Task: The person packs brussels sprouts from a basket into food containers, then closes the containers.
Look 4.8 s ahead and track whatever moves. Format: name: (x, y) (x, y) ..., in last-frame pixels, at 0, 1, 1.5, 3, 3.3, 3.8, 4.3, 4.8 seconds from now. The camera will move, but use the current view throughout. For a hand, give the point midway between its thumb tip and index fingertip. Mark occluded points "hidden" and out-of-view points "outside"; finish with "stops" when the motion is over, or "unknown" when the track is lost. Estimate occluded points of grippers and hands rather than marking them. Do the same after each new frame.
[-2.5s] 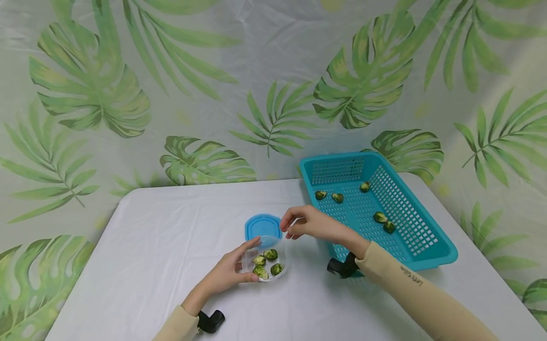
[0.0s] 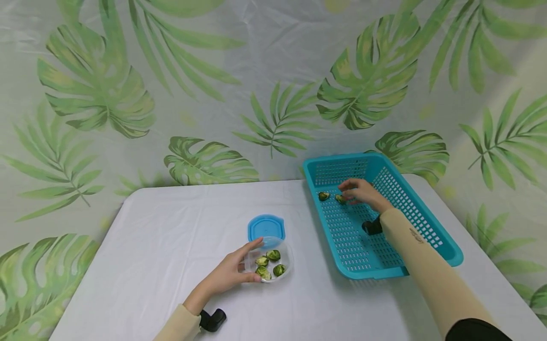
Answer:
green brussels sprout: (340, 199) (340, 198) (341, 195) (333, 206) (327, 213) (313, 222) (296, 234) (283, 251)
right hand: (344, 189) (343, 196) (345, 193) (336, 204) (331, 210) (317, 218) (300, 231) (285, 247)

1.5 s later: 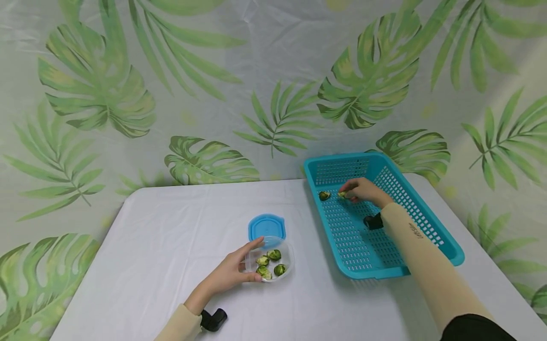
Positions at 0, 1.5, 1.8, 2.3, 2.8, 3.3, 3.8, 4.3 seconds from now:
green brussels sprout: (342, 194) (334, 206) (328, 212) (314, 222) (297, 234) (284, 250) (277, 258) (272, 266)
right hand: (345, 193) (337, 204) (332, 210) (318, 218) (301, 231) (286, 247) (282, 251) (284, 246)

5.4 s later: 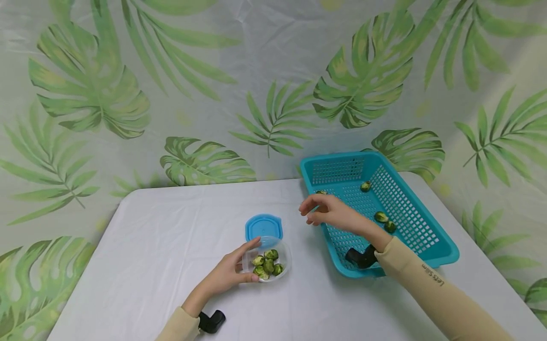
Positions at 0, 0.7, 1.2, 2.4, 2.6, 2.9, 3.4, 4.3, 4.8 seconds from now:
right hand: (306, 213) (321, 195) (328, 187) (327, 192) (327, 192) (325, 193) (326, 195) (330, 184) (330, 184)

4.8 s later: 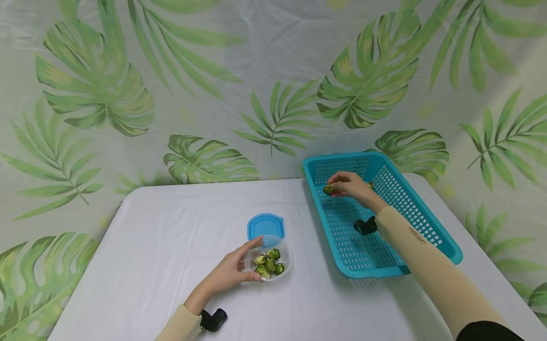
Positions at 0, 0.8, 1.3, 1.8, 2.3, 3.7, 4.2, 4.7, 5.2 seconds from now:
green brussels sprout: (328, 189) (326, 196) (320, 203) (308, 217) (297, 230) (280, 251) (280, 260) stops
right hand: (333, 184) (331, 191) (322, 198) (307, 210) (295, 223) (283, 246) (283, 243) (292, 232) (313, 220)

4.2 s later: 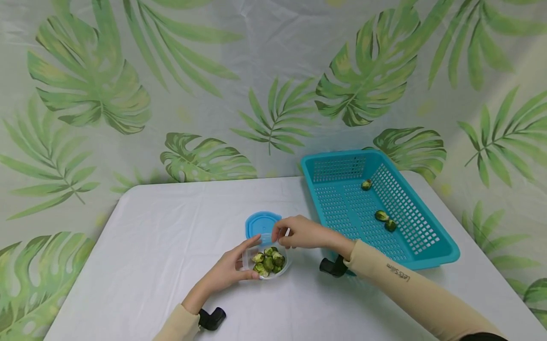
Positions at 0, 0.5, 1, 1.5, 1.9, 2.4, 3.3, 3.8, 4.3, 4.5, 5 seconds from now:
green brussels sprout: (381, 216) (381, 216) (381, 216) (381, 216) (381, 216) (381, 216) (381, 216) (381, 216) (379, 213) (376, 212) (365, 208)
right hand: (281, 241) (290, 230) (311, 218) (331, 208) (345, 204) (361, 199) (378, 204) (378, 208) (376, 206) (372, 206) (363, 204)

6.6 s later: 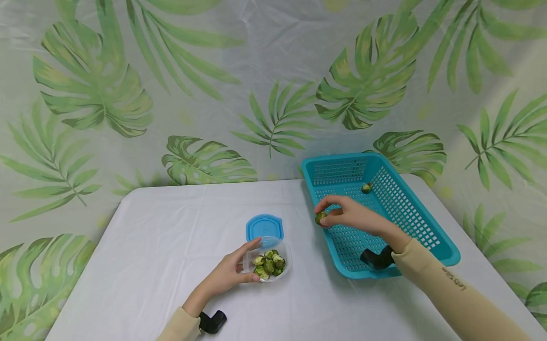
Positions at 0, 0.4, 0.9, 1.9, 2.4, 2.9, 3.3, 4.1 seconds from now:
green brussels sprout: (320, 219) (307, 225) (293, 232) (276, 246) (263, 250) stops
right hand: (321, 216) (308, 222) (293, 229) (278, 244) (279, 246) (287, 235) (299, 223) (340, 206)

